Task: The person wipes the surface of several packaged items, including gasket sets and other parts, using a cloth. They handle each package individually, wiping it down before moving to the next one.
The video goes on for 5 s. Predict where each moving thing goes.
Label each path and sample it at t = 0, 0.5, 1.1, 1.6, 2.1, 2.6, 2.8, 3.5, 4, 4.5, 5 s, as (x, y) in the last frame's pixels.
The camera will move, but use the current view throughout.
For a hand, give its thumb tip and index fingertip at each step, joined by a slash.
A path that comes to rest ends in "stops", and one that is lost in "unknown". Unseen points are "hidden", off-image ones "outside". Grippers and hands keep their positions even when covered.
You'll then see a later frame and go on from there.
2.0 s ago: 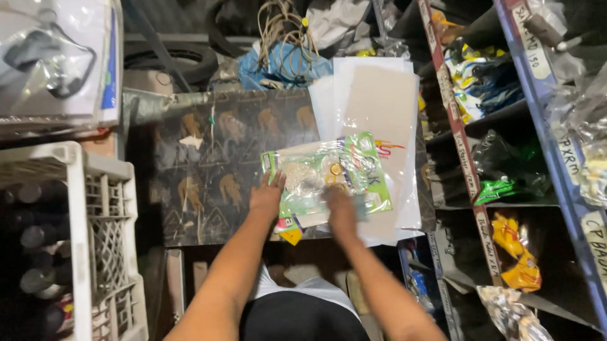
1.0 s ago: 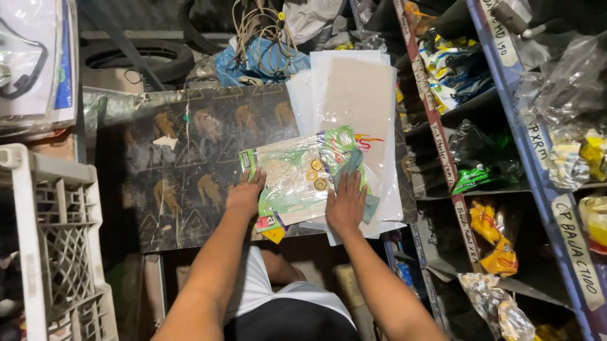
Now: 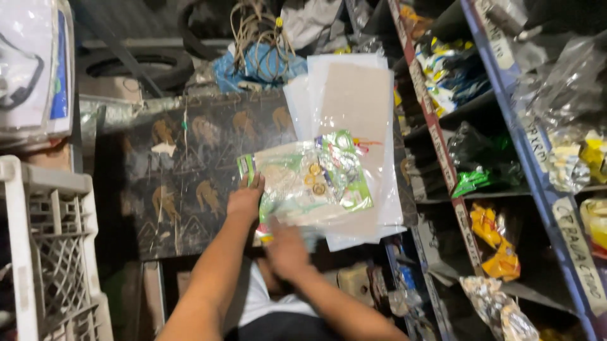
gray-green cloth: (296, 237) (311, 210) (316, 189) (306, 157) (338, 146) (349, 150) (360, 151) (353, 157) (356, 127) (348, 139) (244, 180)
green OKK gasket kit package: (304, 183) (305, 179) (303, 176) (306, 179) (303, 178) (301, 175) (297, 176) (286, 177) (308, 178) (256, 132) (118, 120)
left hand: (253, 200)/(263, 180) (252, 198)/(264, 178) (253, 195)/(261, 174) (252, 198)/(264, 178) (250, 200)/(263, 177) (249, 201)/(264, 177) (246, 206)/(262, 177) (259, 195)/(251, 180) (281, 197)/(274, 182) (237, 182)/(235, 180) (157, 182)/(156, 182)
right hand: (267, 243)/(271, 220) (321, 218)/(324, 196) (332, 190)/(324, 183) (290, 168)/(295, 147) (334, 158)/(334, 149) (345, 162)/(346, 152) (354, 163)/(360, 150) (347, 165)/(358, 151) (356, 137)/(360, 118) (349, 147)/(348, 134) (238, 175)/(231, 171)

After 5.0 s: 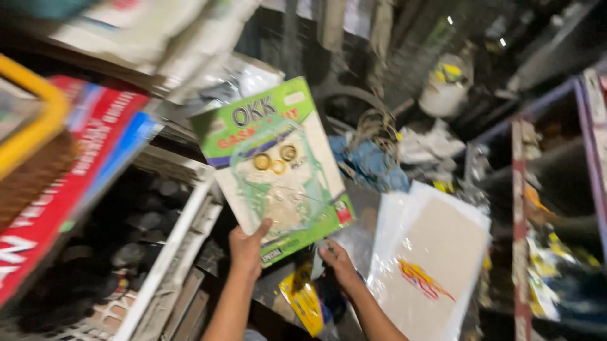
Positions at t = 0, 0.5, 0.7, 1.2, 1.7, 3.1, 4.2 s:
gray-green cloth: (322, 258) (289, 190) (274, 177) (266, 160) (258, 166) (366, 266) (376, 270)
green OKK gasket kit package: (273, 172) (244, 150) (230, 142) (224, 123) (234, 111) stops
small gasket packet with blue and yellow back: (313, 298) (313, 298) (313, 298) (313, 298) (313, 298) (331, 276) (393, 275)
left hand: (267, 225)/(264, 223) (243, 183)/(238, 182) (231, 173)/(228, 171) (240, 162)/(225, 149) (267, 183)/(247, 169) (335, 248)/(328, 252) (347, 281)/(359, 261)
right hand: (322, 252)/(315, 243) (277, 186)/(279, 200) (262, 173)/(262, 187) (251, 166)/(253, 172) (261, 179)/(263, 181) (362, 263)/(363, 262) (362, 278)/(377, 265)

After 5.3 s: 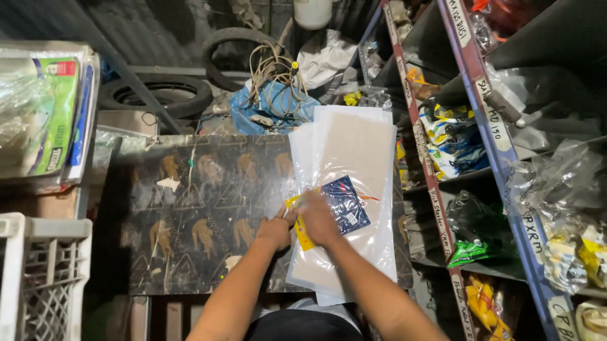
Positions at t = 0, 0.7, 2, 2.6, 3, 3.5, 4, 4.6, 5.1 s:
gray-green cloth: (305, 203) (287, 217) (326, 239) (355, 238) (325, 222) (326, 199) (311, 189) (299, 212) (307, 249)
small gasket packet with blue and yellow back: (328, 212) (324, 210) (312, 218) (312, 189) (297, 208) (297, 208) (296, 206) (300, 207) (301, 208)
left hand: (289, 234)/(296, 212) (273, 239)/(286, 225) (282, 208)/(270, 192) (281, 199)/(291, 193) (276, 254)/(282, 232) (260, 252)/(269, 230) (252, 249)/(269, 229) (253, 246)/(266, 231) (264, 218)/(263, 208)
right hand: (303, 210)/(304, 197) (292, 227)/(287, 209) (322, 244)/(331, 226) (356, 242)/(368, 229) (320, 226)/(329, 212) (319, 216)/(326, 196) (308, 199)/(328, 182) (291, 231)/(299, 214) (305, 242)/(306, 238)

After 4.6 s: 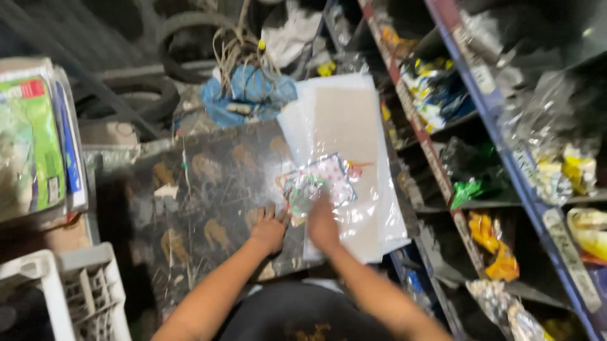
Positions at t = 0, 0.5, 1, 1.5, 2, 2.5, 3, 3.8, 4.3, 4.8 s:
gray-green cloth: (316, 192) (328, 225) (333, 234) (343, 213) (250, 238) (106, 218) (187, 214) (375, 210) (348, 212) (333, 201)
small gasket packet with blue and yellow back: (316, 188) (314, 188) (326, 200) (309, 183) (152, 160) (55, 156) (19, 155) stops
long beige GRS package: (345, 170) (345, 170) (345, 170) (345, 170) (345, 170) (345, 170) (345, 170) (347, 174) (337, 172) (316, 179)
left hand: (279, 233)/(287, 217) (284, 205)/(280, 195) (298, 200)/(286, 198) (297, 215)/(283, 208) (176, 219)/(165, 216) (60, 213)/(54, 205) (189, 203)/(181, 195) (321, 221)/(313, 220) (324, 223)/(311, 219) (264, 202)/(265, 196)
right hand: (312, 212)/(317, 194) (326, 219)/(325, 216) (334, 221)/(330, 221) (341, 201)/(339, 193) (234, 227)/(220, 218) (79, 203)/(74, 181) (177, 201)/(191, 187) (368, 216)/(375, 201) (352, 219)/(343, 208) (338, 204)/(331, 195)

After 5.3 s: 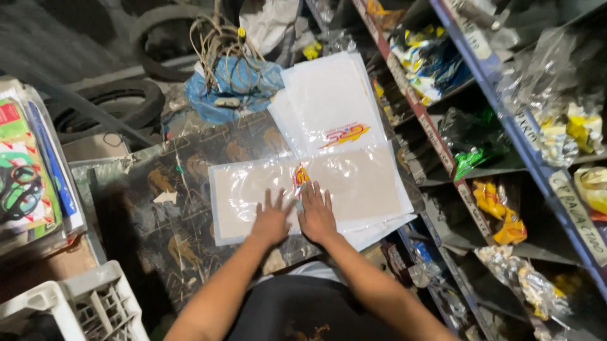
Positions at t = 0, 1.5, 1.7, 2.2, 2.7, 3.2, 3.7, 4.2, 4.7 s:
gray-green cloth: (306, 199) (342, 183) (333, 184) (377, 168) (343, 169) (317, 199) (333, 216) (403, 195) (374, 176)
left hand: (289, 224)/(294, 202) (311, 189)/(302, 182) (310, 200)/(305, 184) (304, 221)/(301, 193) (301, 230)/(301, 201) (278, 234)/(290, 202) (283, 235)/(290, 201) (308, 235)/(294, 202) (316, 225)/(293, 201)
right hand: (300, 212)/(303, 190) (374, 192)/(372, 180) (344, 194)/(335, 181) (351, 172)/(357, 154) (325, 176)/(326, 167) (293, 210)/(291, 192) (308, 225)/(307, 211) (381, 197)/(378, 183) (385, 183)/(381, 168)

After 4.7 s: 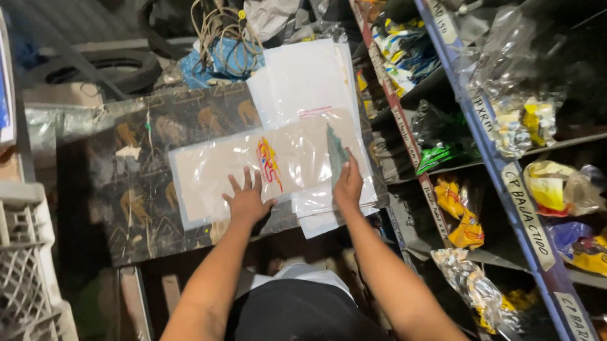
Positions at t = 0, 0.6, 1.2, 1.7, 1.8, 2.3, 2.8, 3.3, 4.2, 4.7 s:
gray-green cloth: (337, 155) (265, 194) (244, 168) (263, 150) (216, 166) (284, 127) (281, 148) (225, 183) (341, 139) (290, 150)
left hand: (275, 201)/(257, 174) (231, 212)/(234, 193) (228, 216)/(224, 188) (216, 220)/(223, 194) (219, 218)/(221, 212) (213, 216)/(226, 194) (211, 215)/(220, 193) (198, 177)/(196, 173) (208, 191)/(201, 178) (233, 205)/(211, 183)
right hand: (346, 164)/(345, 148) (245, 215)/(244, 197) (224, 183)/(227, 183) (247, 153)/(251, 156) (194, 171)/(199, 172) (268, 143)/(275, 131) (269, 156)/(270, 150) (225, 212)/(227, 200) (330, 154)/(338, 147) (285, 167)/(283, 153)

